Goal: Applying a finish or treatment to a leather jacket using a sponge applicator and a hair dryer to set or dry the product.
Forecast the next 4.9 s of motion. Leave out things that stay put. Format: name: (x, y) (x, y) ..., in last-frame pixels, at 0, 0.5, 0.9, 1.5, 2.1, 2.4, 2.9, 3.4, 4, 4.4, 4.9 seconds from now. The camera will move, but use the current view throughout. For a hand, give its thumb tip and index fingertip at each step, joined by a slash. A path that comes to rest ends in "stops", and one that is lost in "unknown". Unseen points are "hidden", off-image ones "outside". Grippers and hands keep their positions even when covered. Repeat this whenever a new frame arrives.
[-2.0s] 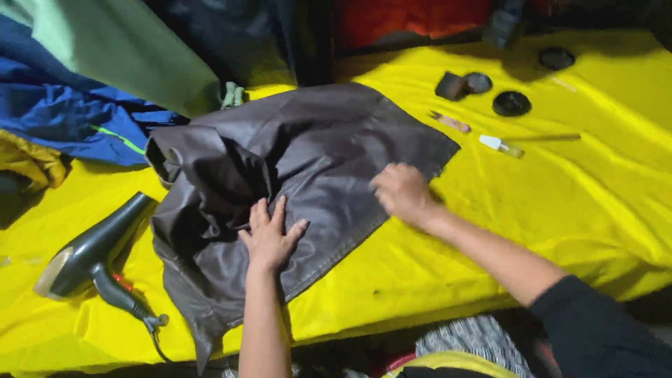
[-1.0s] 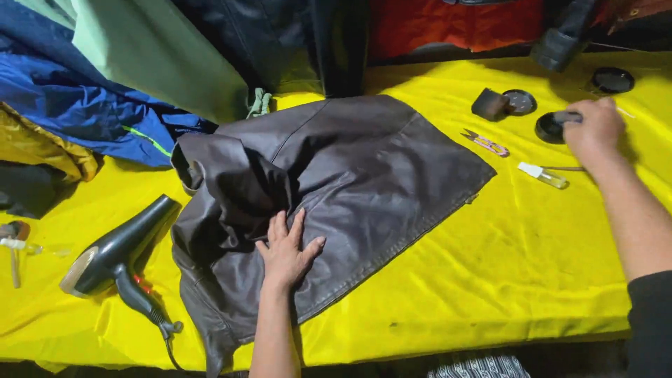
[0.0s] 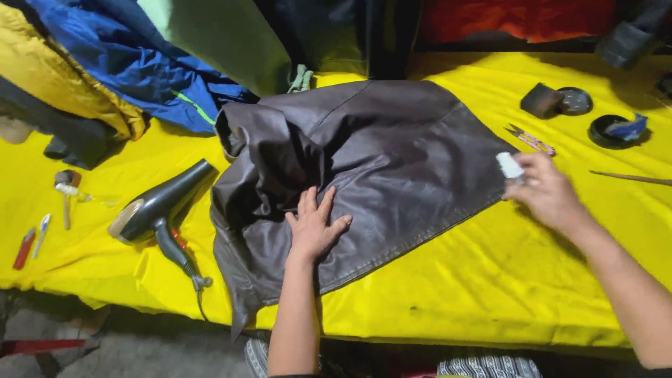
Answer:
small clear spray bottle with white top: (511, 170) (390, 176) (397, 171) (399, 186) (401, 183) (403, 183) (381, 198) (377, 165) (374, 177) (366, 159) (393, 186)
left hand: (348, 217)/(334, 191) (350, 221)/(333, 191) (350, 219)/(333, 189) (375, 242)/(353, 214) (411, 250)/(396, 222) (360, 205)/(359, 181) (371, 230)/(350, 183) (372, 231)/(345, 179) (372, 235)/(347, 181) (373, 236)/(340, 180) (374, 236)/(340, 179)
right hand: (509, 192)/(514, 164) (384, 190)/(374, 162) (393, 178)/(387, 156) (400, 185)/(399, 168) (400, 184)/(401, 165) (400, 186)/(402, 166) (382, 203)/(368, 183) (376, 172)/(367, 152) (375, 185)/(368, 159) (363, 169)/(365, 149) (396, 191)/(388, 163)

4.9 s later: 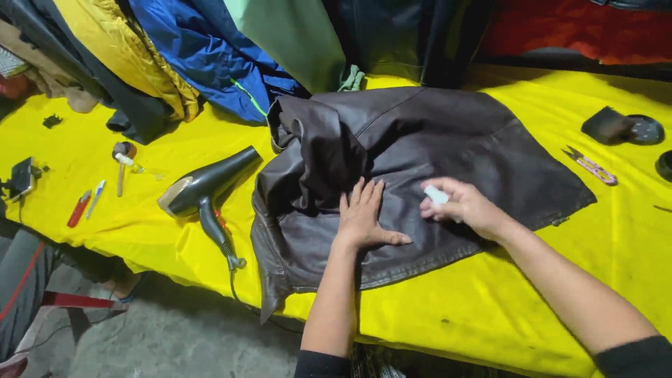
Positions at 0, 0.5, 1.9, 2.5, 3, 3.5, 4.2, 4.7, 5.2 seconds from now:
small clear spray bottle with white top: (438, 196) (464, 217) (437, 169) (466, 165) (476, 199) (469, 200) (425, 173) (435, 212) (507, 199)
left hand: (411, 244)/(381, 183) (414, 255)/(402, 194) (410, 252)/(396, 191) (411, 253)/(396, 191) (417, 252)/(402, 187) (415, 257)/(404, 196) stops
right hand: (436, 202)/(431, 173) (457, 222)/(445, 202) (427, 177)/(427, 158) (450, 174)/(457, 153) (465, 210)/(462, 187) (461, 209)/(452, 193) (417, 178)/(420, 159) (430, 216)/(426, 197) (494, 207)/(489, 189)

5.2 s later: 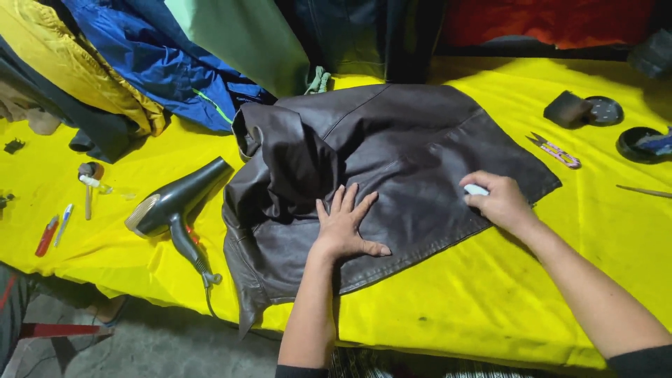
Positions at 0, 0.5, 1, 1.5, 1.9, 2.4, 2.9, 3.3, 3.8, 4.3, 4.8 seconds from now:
small clear spray bottle with white top: (477, 190) (450, 160) (428, 154) (425, 188) (520, 182) (518, 192) (505, 199) (531, 186) (504, 161) (488, 153) (443, 174)
left hand: (390, 256)/(376, 194) (390, 257)/(376, 195) (388, 258)/(376, 194) (387, 258)/(376, 195) (377, 264)/(369, 200) (444, 246)/(425, 194) (444, 252)/(422, 198) (442, 253)/(421, 198) (441, 252)/(419, 197) (441, 247)/(416, 193) (433, 232)/(401, 184)
right hand: (466, 199)/(459, 181) (437, 171)/(435, 152) (416, 162)/(419, 146) (415, 206)/(412, 185) (499, 191)/(503, 170) (500, 200)/(500, 174) (489, 206)/(484, 191) (511, 194)/(515, 173) (482, 180)/(487, 157) (472, 164)/(477, 142) (437, 183)/(426, 166)

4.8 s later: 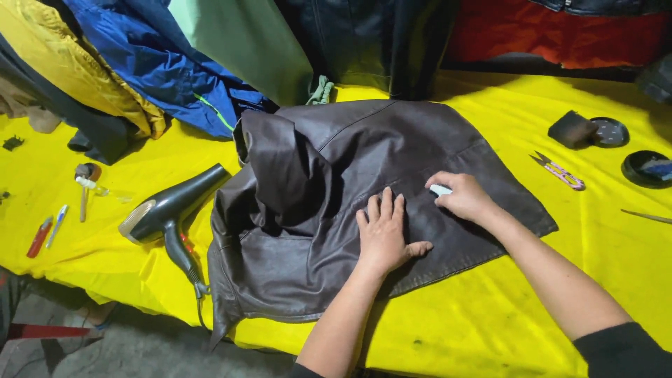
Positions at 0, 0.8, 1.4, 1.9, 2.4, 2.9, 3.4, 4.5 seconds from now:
small clear spray bottle with white top: (442, 190) (496, 144) (506, 153) (443, 168) (451, 205) (561, 179) (617, 189) (617, 189)
left hand: (430, 249)/(399, 198) (430, 250)/(399, 198) (433, 251)/(401, 198) (432, 248)/(400, 196) (434, 247)/(402, 195) (433, 248)/(402, 197) (435, 257)/(402, 199) (353, 299)/(346, 266)
right hand: (436, 198)/(425, 179) (475, 148)/(483, 137) (493, 166)/(493, 146) (437, 170)/(436, 155) (448, 210)/(443, 190) (543, 191)/(546, 168) (455, 225)/(455, 200) (455, 278)/(444, 242)

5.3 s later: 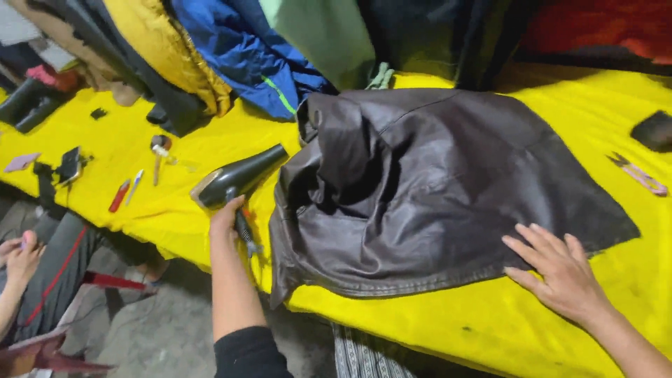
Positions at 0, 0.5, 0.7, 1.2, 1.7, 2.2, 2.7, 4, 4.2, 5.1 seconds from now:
black and gold hair dryer: (235, 181) (153, 206) (194, 233) (382, 252) (373, 247) (368, 245) (373, 243) (354, 266) (352, 262) (209, 181)
left hand: (244, 197)/(243, 206) (192, 248)/(178, 250) (235, 292)/(233, 288) (389, 330)/(378, 294) (385, 328)/(371, 303) (381, 322)/(369, 293) (377, 308)/(373, 285) (366, 336)/(358, 302) (335, 331)/(338, 308) (205, 197)/(212, 200)
right hand: (511, 273)/(504, 239) (511, 275)/(506, 242) (511, 275)/(506, 243) (511, 274)/(506, 241) (528, 186)/(548, 173) (492, 183)/(498, 167) (483, 220)/(492, 204) (421, 227)/(418, 193) (493, 207)/(494, 180) (552, 211)/(560, 190)

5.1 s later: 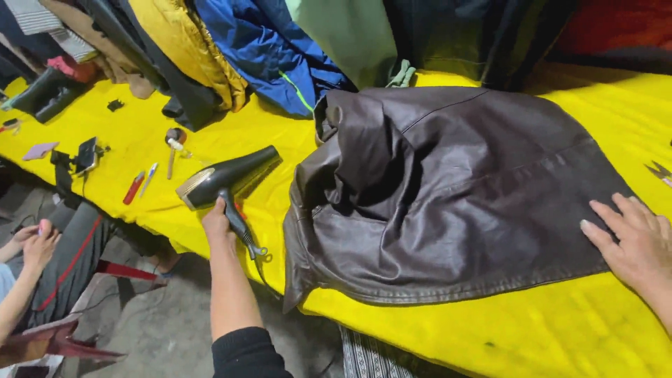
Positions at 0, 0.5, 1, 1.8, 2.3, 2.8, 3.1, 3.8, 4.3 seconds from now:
dark brown leather jacket: (452, 196) (452, 196) (452, 196) (452, 196) (466, 194) (458, 198) (451, 196) (479, 207) (477, 207)
left hand: (220, 196)/(226, 198) (231, 202)/(231, 212) (440, 295)/(425, 239) (350, 257)/(326, 233) (329, 249)/(309, 242) (310, 240)/(309, 243) (301, 241)/(307, 243) (342, 242)/(317, 232) (331, 214)/(327, 214)
right hand: (584, 225)/(594, 203) (585, 228)/(593, 205) (469, 268)/(462, 234) (591, 256)/(600, 227) (516, 278)/(512, 268) (408, 121)/(366, 99) (385, 118)/(375, 112) (585, 165)/(571, 149) (464, 183)/(464, 161)

